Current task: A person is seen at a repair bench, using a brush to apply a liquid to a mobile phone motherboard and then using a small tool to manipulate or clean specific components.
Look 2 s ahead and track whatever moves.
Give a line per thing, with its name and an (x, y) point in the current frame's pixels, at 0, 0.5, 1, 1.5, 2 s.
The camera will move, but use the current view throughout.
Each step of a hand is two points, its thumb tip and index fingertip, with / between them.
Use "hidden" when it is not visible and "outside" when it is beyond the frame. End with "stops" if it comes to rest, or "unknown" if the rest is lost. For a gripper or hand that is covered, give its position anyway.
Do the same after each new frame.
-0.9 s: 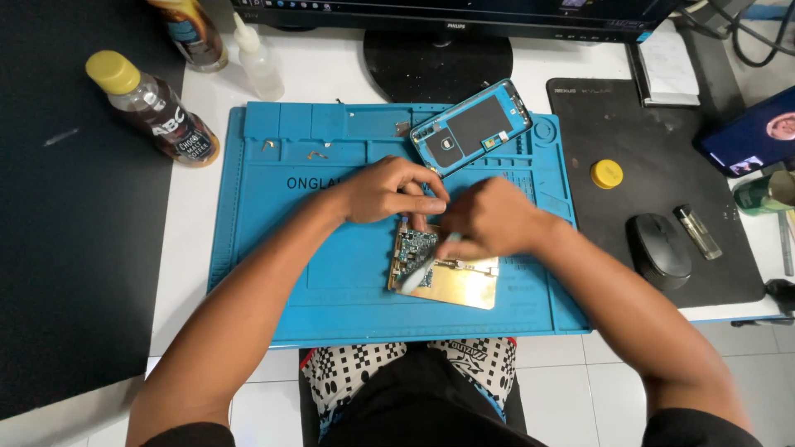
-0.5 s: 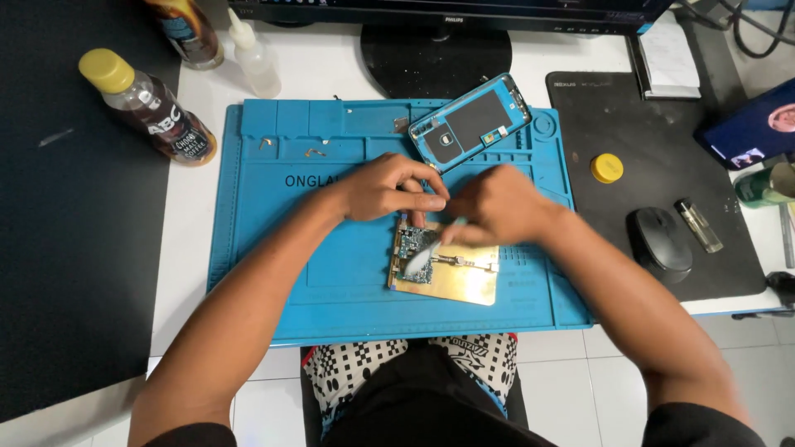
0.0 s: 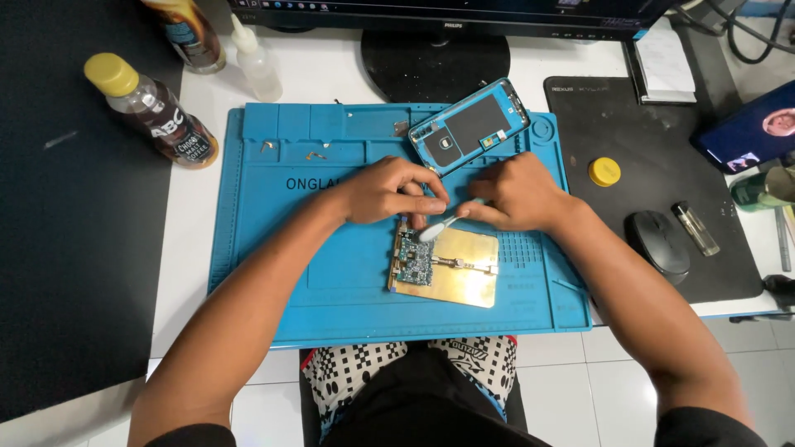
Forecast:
white and teal toothbrush: (450, 221) (431, 259) (434, 251) (451, 219) (433, 253)
right hand: (459, 213)/(482, 199) (438, 254)/(456, 233) (438, 246)/(464, 230) (460, 213)/(484, 201) (440, 250)/(464, 228)

